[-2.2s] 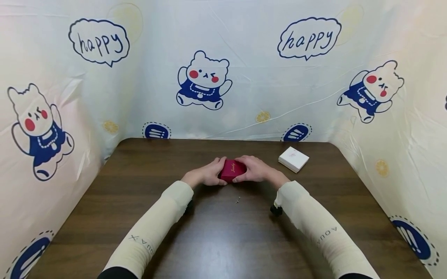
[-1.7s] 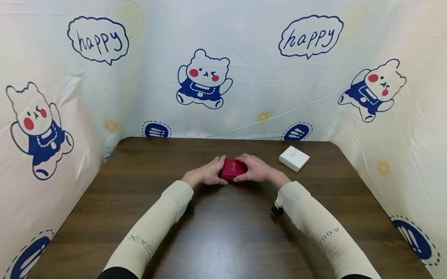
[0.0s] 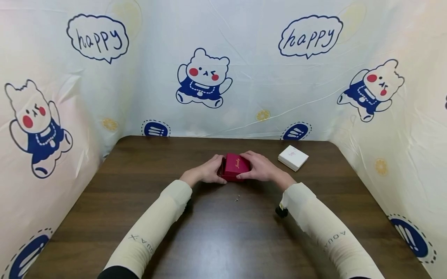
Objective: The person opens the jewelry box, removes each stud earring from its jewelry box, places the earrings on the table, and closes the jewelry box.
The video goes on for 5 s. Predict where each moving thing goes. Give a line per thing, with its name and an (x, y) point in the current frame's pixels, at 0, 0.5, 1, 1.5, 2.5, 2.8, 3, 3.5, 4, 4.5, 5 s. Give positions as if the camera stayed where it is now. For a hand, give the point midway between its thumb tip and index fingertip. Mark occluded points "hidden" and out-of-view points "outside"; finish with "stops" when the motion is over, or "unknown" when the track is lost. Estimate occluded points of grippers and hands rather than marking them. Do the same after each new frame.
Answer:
red jewelry box lid: (237, 164) (240, 166) (247, 166) (254, 165) (260, 163) (260, 165) (261, 166) (263, 167) stops
right hand: (231, 166) (234, 168) (241, 169) (248, 168) (256, 166) (256, 168) (257, 168) (259, 169) (257, 166) (249, 169) (240, 166)

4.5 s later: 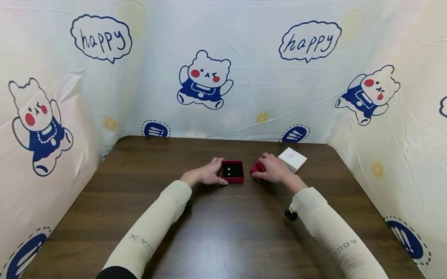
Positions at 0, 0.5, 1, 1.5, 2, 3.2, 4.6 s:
right hand: (249, 170) (240, 168) (231, 165) (226, 167) (222, 170) (222, 169) (227, 173)

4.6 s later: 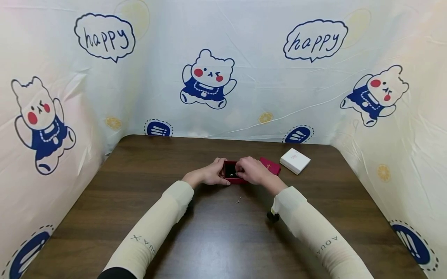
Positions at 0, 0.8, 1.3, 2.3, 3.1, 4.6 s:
small stud earring: (236, 172) hidden hidden (236, 189) (234, 196) (234, 196)
right hand: (230, 174) (231, 176) (231, 180) (231, 188) (228, 195) (227, 173)

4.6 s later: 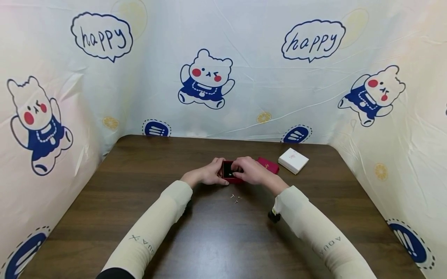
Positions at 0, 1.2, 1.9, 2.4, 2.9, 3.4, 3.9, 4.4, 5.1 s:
small stud earring: (230, 174) (230, 173) (230, 174) (231, 174) hidden hidden hidden hidden (238, 194)
right hand: (226, 173) (223, 175) (223, 175) (225, 176) (228, 175) (230, 176) (232, 181) (233, 189) (233, 196)

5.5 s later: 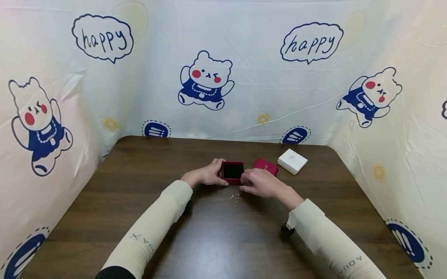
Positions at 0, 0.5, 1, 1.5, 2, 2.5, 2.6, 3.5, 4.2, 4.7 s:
red jewelry box lid: (265, 168) (265, 168) (265, 168) (263, 168) (259, 165) (252, 164) (252, 164) (241, 164) (236, 166) (235, 168)
right hand: (234, 188) (242, 180) (251, 169) (254, 169) (248, 165) (242, 165) (241, 165) (231, 165) (224, 168) (224, 170)

